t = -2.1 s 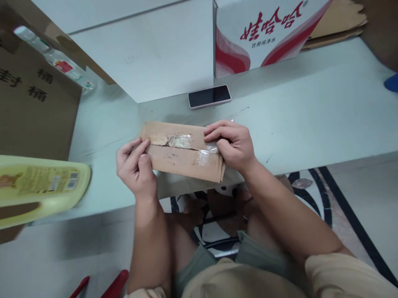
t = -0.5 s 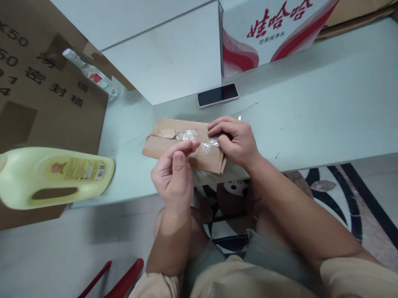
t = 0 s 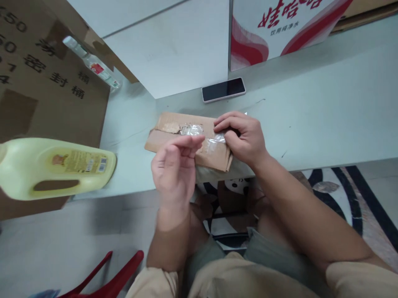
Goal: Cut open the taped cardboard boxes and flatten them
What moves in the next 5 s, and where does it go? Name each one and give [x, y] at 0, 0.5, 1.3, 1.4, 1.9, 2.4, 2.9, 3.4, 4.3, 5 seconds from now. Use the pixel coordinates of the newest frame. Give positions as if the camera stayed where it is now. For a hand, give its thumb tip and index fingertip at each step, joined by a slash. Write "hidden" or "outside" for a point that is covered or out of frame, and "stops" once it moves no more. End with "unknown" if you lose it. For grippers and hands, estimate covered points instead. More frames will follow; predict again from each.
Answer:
small brown cardboard box: [190, 141] [192, 142] [190, 140] [190, 140] [190, 140] [191, 140] [184, 144] [173, 124] [195, 130] [185, 158]
left hand: [172, 143]/[189, 140] [149, 136]/[171, 124] [160, 142]/[175, 155] [152, 141]/[169, 157] [214, 196]/[192, 179] [198, 149]/[195, 129] [147, 145]/[156, 133] [137, 142]/[146, 132] [169, 139]/[168, 128] [155, 146]/[149, 134]
right hand: [226, 132]/[214, 136] [226, 133]/[214, 137] [227, 132]/[214, 136] [227, 132]/[214, 136] [227, 131]/[214, 136] [228, 132]/[216, 128] [224, 118]/[220, 130] [215, 122]/[199, 116] [217, 139]/[206, 135] [221, 124]/[207, 124]

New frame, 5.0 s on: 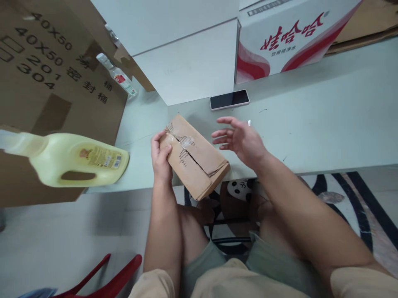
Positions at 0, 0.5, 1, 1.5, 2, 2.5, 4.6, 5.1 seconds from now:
small brown cardboard box: [194, 156] [202, 156] [228, 159] [228, 164] [229, 164] [229, 164] hidden [184, 147]
white utility knife: [249, 125] [240, 133] [256, 127] [232, 141] [232, 143] [233, 144] [248, 123] [235, 137]
left hand: [170, 144]/[164, 134] [178, 145]/[172, 135] [204, 145]/[198, 134] [204, 146]/[200, 135] stops
right hand: [228, 127]/[216, 127] [237, 141]/[232, 133] [229, 128]/[240, 120] [219, 138]/[212, 135] [219, 141]/[211, 136] [220, 142]/[214, 140] [240, 129]/[241, 113] [222, 146]/[206, 136]

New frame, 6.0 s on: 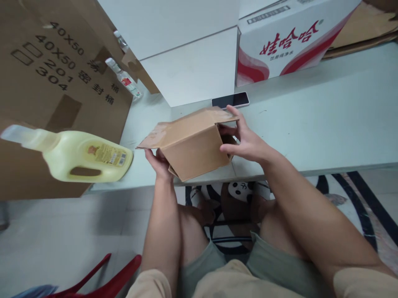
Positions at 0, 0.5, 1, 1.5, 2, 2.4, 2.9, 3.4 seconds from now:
small brown cardboard box: [192, 142] [195, 134] [196, 141] [205, 141] [205, 147] [193, 140] [187, 131] [187, 125]
left hand: [143, 143]/[169, 135] [151, 142]/[168, 144] [170, 150]/[169, 151] [157, 134]/[173, 136] unknown
right hand: [219, 147]/[223, 107] [217, 141]/[230, 103] [232, 118]/[228, 121] [248, 120]/[246, 118] [255, 113]/[250, 107] [238, 124]/[240, 115] [221, 129]/[225, 135] [216, 137]/[226, 147]

